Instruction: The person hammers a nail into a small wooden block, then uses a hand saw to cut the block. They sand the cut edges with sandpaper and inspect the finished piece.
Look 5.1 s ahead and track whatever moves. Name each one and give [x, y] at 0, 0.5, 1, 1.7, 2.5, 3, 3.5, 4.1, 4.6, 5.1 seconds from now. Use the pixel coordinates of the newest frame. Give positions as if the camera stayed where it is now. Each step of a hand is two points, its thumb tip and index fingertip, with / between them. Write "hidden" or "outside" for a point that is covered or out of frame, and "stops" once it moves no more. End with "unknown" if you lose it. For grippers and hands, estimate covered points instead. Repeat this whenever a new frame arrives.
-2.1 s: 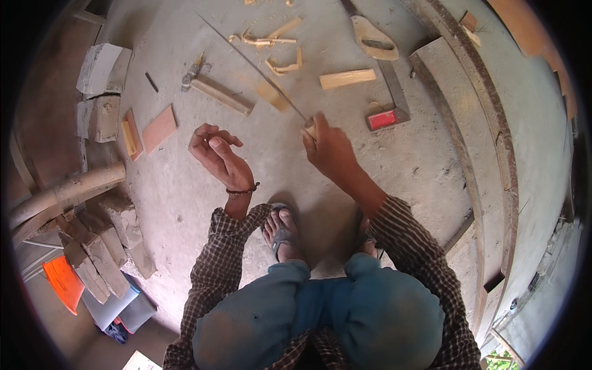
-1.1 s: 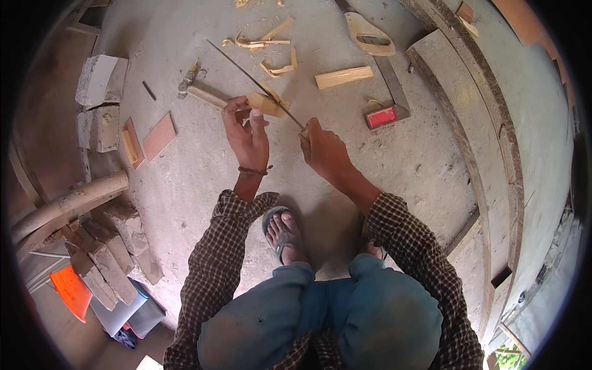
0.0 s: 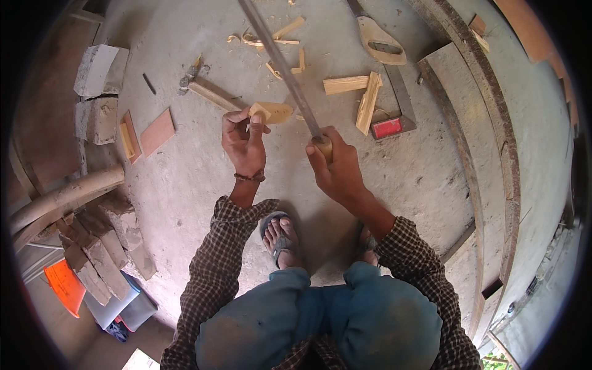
long knife with wooden handle: [289, 79] [279, 85] [277, 91] [286, 108] [293, 121] [298, 123] [298, 118] [291, 106] [298, 124] [302, 123]
right hand: [306, 151]/[315, 144] [306, 156]/[314, 144] [305, 153]/[316, 142] [307, 151]/[317, 144] [314, 155]/[320, 159] [314, 163]/[320, 165] [315, 155]/[323, 157] [313, 154]/[322, 157] [316, 161]/[326, 157] [318, 166]/[325, 168]

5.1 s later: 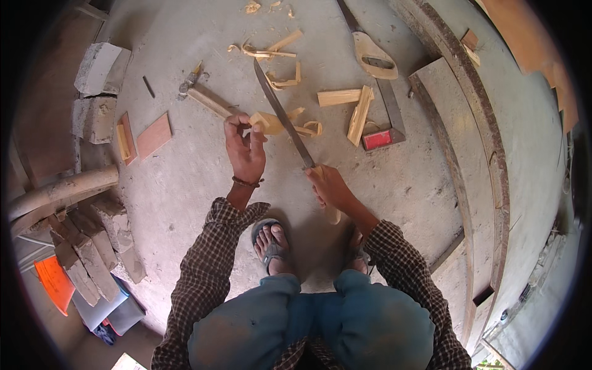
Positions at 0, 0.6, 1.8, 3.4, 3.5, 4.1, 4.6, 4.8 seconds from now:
long knife with wooden handle: [292, 133] [291, 134] [281, 114] [294, 136] [296, 137] [273, 124] [272, 128] [277, 107]
small tapered wooden block: [266, 123] [264, 124] [258, 130] [270, 146] [269, 147] [268, 138] [266, 139] [273, 137]
left hand: [256, 126]/[247, 120] [256, 125]/[246, 119] [245, 132]/[240, 127] [267, 161]/[259, 154] [265, 162]/[256, 154] [264, 144]/[256, 138] [262, 145]/[253, 140] [272, 148]/[262, 141]
right hand: [307, 175]/[313, 178] [304, 171]/[312, 169] [306, 167]/[314, 163] [315, 173]/[323, 168] [315, 171]/[323, 168] [303, 178]/[309, 169] stops

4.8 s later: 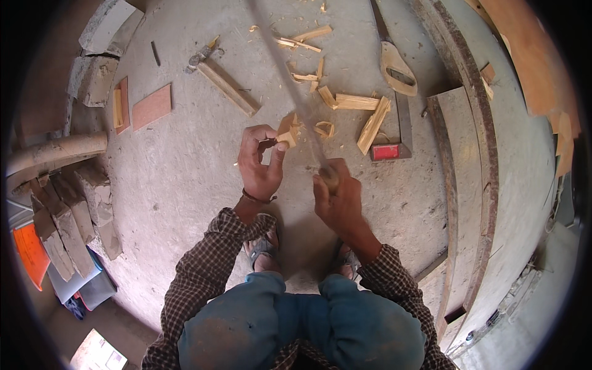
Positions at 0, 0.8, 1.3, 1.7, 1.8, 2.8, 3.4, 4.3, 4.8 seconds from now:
long knife with wooden handle: [297, 100] [297, 95] [308, 92] [301, 122] [310, 89] [308, 126] [305, 122] [304, 125] [304, 127]
left hand: [285, 142]/[275, 133] [278, 141]/[270, 133] [285, 144]/[276, 136] [289, 143]/[281, 136] [287, 144]/[280, 137] [284, 155]/[277, 146] [289, 146]/[284, 136] [286, 150]/[280, 141] [285, 143]/[278, 134]

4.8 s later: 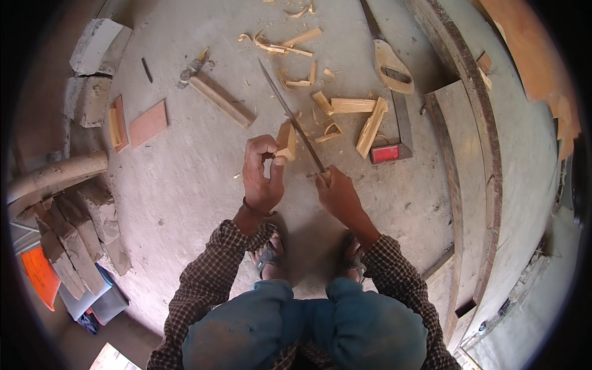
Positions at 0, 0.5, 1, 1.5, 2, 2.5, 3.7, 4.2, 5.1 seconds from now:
long knife with wooden handle: [300, 131] [301, 133] [302, 131] [298, 135] [286, 128] [284, 125] [298, 128] [288, 122] [292, 103]
small tapered wooden block: [286, 142] [284, 139] [282, 138] [273, 138] [264, 131] [261, 126] [271, 125] stops
left hand: [280, 152]/[273, 143] [274, 148]/[268, 139] [271, 154]/[267, 143] [259, 151]/[253, 138] [251, 136]/[246, 124] [250, 132]/[246, 122] [258, 130]/[252, 120] [253, 130]/[248, 120] [253, 133]/[248, 122]
right hand: [315, 176]/[324, 170] [313, 170]/[320, 169] [316, 177]/[326, 174] [315, 177]/[326, 172] [309, 175]/[316, 167] [304, 175]/[314, 166] [313, 172]/[321, 164] [307, 166]/[318, 158] [310, 167]/[321, 159]

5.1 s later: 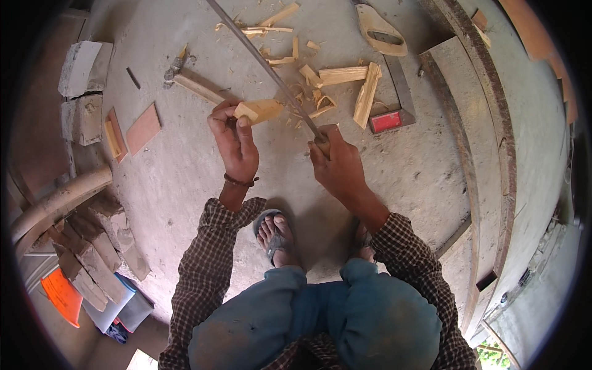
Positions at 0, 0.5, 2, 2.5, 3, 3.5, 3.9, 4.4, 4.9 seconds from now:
long knife with wooden handle: [280, 83] [291, 113] [264, 100] [271, 100] [265, 89] [291, 113] [292, 99] [273, 94] [272, 79]
small tapered wooden block: [258, 112] [260, 111] [255, 104] [256, 103] [257, 103] [259, 106] [255, 94] [258, 94] [260, 92]
left hand: [242, 119]/[236, 109] [246, 118]/[239, 109] [242, 107]/[233, 104] [242, 106]/[234, 103] [242, 107]/[234, 104] [245, 105]/[235, 103] [242, 95]/[226, 96] [253, 97]/[235, 90] [250, 98]/[233, 93]
right hand: [309, 147]/[320, 137] [318, 153]/[327, 143] [297, 148]/[306, 139] [298, 149]/[309, 138] [300, 146]/[311, 137] [313, 153]/[322, 146] [313, 152]/[323, 143] [300, 148]/[308, 136] [303, 142]/[313, 131]

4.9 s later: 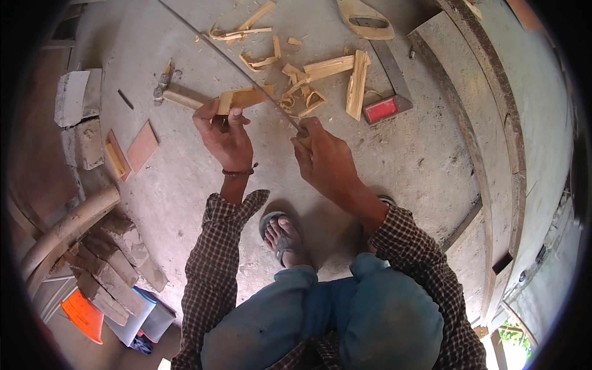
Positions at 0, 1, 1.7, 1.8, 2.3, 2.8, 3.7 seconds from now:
long knife with wooden handle: [254, 83] [276, 96] [238, 99] [231, 101] [230, 108] [232, 105] [232, 98]
small tapered wooden block: [244, 98] [258, 124] [242, 117] [242, 115] [246, 113] [246, 112] [244, 105]
left hand: [235, 106]/[219, 103] [244, 112]/[269, 127] [232, 118]/[232, 123] [234, 117]/[231, 121] [234, 115]/[224, 117] [235, 111]/[224, 113] [234, 109]/[225, 110]
right hand: [295, 143]/[304, 130] [314, 154]/[320, 141] [286, 158]/[291, 141] [285, 158]/[289, 140] [286, 154]/[291, 136] stops

